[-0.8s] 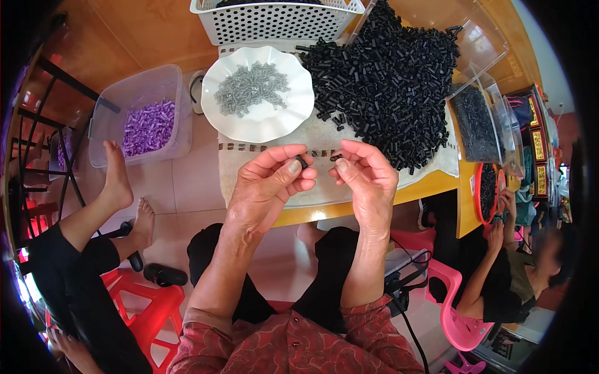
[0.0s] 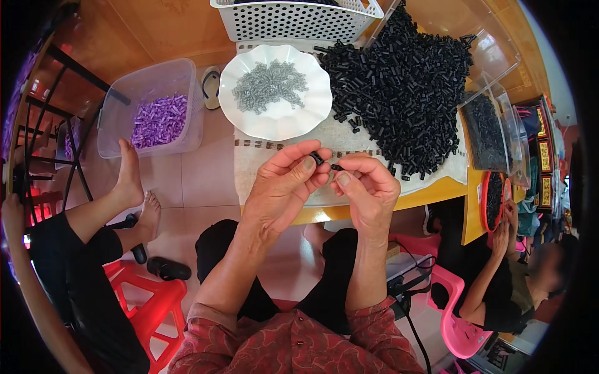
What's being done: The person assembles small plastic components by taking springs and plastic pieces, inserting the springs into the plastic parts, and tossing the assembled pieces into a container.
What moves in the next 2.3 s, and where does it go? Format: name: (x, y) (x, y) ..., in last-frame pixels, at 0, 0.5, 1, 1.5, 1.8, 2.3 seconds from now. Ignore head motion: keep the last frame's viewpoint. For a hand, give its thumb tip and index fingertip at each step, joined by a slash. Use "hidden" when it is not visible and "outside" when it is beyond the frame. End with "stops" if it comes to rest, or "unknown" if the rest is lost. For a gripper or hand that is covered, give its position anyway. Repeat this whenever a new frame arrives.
small black plastic insert: (337, 167) (324, 165) stops
right hand: (341, 177)/(343, 162) (328, 176)/(331, 166) (325, 175)/(332, 169) stops

